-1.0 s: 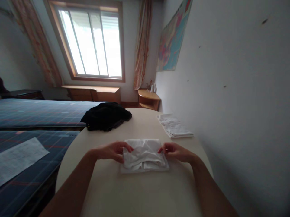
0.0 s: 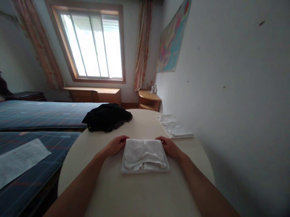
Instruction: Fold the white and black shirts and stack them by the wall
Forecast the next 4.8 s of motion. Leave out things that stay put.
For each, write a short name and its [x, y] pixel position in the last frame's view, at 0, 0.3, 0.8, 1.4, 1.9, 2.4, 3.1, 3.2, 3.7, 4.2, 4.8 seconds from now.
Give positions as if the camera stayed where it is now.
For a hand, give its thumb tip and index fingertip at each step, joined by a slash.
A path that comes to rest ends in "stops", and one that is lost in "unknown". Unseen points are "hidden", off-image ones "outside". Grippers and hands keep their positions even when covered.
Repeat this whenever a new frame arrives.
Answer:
white shirt: [145, 156] [145, 156] [144, 154] [141, 154] [143, 154] [143, 154] [143, 156] [143, 157] [156, 167] [159, 172] [162, 174]
left hand: [128, 142]/[131, 141] [128, 142]/[131, 141] [127, 139]/[131, 137] [134, 151]/[135, 140] [135, 165]/[133, 159] [135, 165]/[131, 167] [142, 160]/[143, 144] [140, 155]/[142, 144] [145, 172]/[149, 150] [143, 171]/[150, 158] [152, 188]/[161, 172]
right hand: [158, 145]/[154, 142] [159, 144]/[154, 141] [159, 142]/[153, 142] [143, 165]/[139, 151] [154, 168]/[151, 161] [154, 165]/[159, 166] [143, 160]/[143, 145] [145, 153]/[145, 145] [154, 145]/[154, 143] [153, 147]/[157, 150] [156, 149]/[163, 156]

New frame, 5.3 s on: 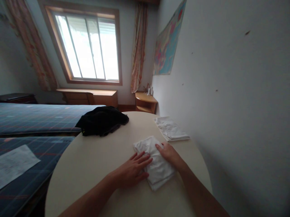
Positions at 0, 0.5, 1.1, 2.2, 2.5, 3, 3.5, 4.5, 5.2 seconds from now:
white shirt: [155, 162] [157, 136] [168, 125] [172, 128] stops
black shirt with pink lettering: [102, 119] [102, 119] [102, 119] [102, 119] [102, 119] [103, 118] [104, 118] [122, 135] [139, 160]
left hand: [148, 176]/[154, 160] [144, 166]/[147, 155] [143, 165]/[147, 154] [129, 145]/[126, 137] [112, 125]/[110, 121] [103, 126]/[103, 123] [103, 117]/[104, 117] [115, 139]/[113, 132] [134, 147]/[134, 132]
right hand: [156, 144]/[159, 147] [157, 126]/[158, 124] [170, 119]/[173, 114] [147, 144]/[149, 137] [147, 144]/[149, 137] [147, 144]/[149, 137] [147, 144]/[149, 138] [141, 151]/[140, 138] [145, 165]/[139, 150]

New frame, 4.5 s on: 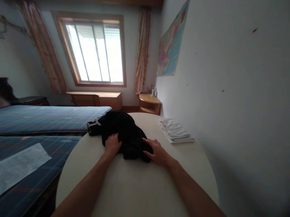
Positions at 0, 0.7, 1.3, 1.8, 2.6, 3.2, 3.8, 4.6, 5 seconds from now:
black shirt with pink lettering: [125, 135] [141, 160] [144, 174] [145, 174] [143, 176] [150, 173] [146, 175] stops
left hand: [119, 140]/[117, 132] [137, 147]/[137, 133] [134, 141]/[135, 140] [138, 148]/[139, 141] [130, 139]/[129, 137] [147, 162]/[146, 140] [145, 155]/[146, 143] [132, 138]/[131, 137] [145, 160]/[144, 140]
right hand: [144, 152]/[143, 138] [148, 166]/[142, 150] [151, 149]/[153, 146] [154, 140]/[154, 141] [150, 153]/[147, 150] [163, 133]/[164, 134] [148, 151]/[144, 144] [155, 146]/[155, 145] [152, 142]/[148, 137]

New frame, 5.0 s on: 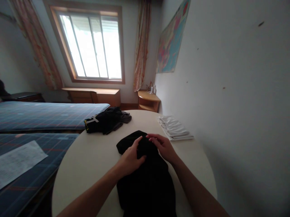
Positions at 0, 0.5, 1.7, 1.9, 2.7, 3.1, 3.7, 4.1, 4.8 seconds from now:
black shirt with pink lettering: [146, 173] [136, 173] [137, 157] [137, 159] [136, 154] [135, 154] [134, 151] [136, 136] [137, 132]
right hand: [152, 140]/[147, 135] [151, 152]/[148, 146] [165, 131]/[171, 122] [157, 140]/[164, 124] [159, 138]/[160, 128] [159, 144]/[157, 139] [162, 134]/[157, 131] [169, 115]/[164, 112] [147, 141]/[146, 137]

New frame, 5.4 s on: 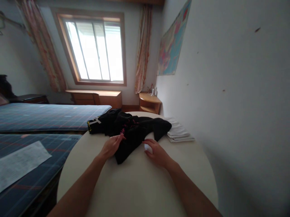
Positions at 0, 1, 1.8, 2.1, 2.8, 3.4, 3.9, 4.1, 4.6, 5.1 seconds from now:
black shirt with pink lettering: [135, 133] [138, 135] [142, 144] [141, 144] [139, 139] [141, 138] [141, 138] [141, 136] stops
left hand: [123, 134]/[126, 140] [127, 145]/[134, 143] [132, 141]/[131, 152] [132, 140]/[133, 152] [134, 148]/[134, 148] [136, 149]/[134, 147] [134, 150]/[135, 148] [126, 135]/[125, 136] [105, 128]/[105, 128] [101, 129]/[103, 128]
right hand: [147, 151]/[142, 142] [148, 145]/[147, 134] [165, 135]/[162, 136] [149, 157]/[147, 149] [158, 141]/[155, 140] [147, 150]/[143, 150] [152, 154]/[148, 144] [152, 148]/[149, 145] [151, 145]/[149, 145] [153, 148]/[151, 146]

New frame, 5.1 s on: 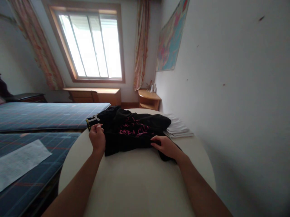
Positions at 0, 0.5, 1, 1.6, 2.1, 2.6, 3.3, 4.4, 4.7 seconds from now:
black shirt with pink lettering: [138, 132] [139, 136] [140, 133] [140, 131] [142, 133] [141, 132] [137, 146] [134, 145] [134, 157]
left hand: [99, 126]/[102, 125] [121, 130]/[123, 137] [128, 132]/[129, 136] [133, 139]/[133, 138] [136, 143]/[137, 137] [130, 135]/[132, 137] [109, 136]/[109, 131] [138, 159]/[139, 157] [133, 187]/[136, 184]
right hand: [152, 143]/[150, 142] [150, 156]/[149, 156] [153, 143]/[150, 135] [150, 138]/[148, 137] [144, 138]/[144, 137] [149, 135]/[152, 141] [112, 198]/[106, 194] [153, 151]/[152, 150] [157, 175]/[153, 174]

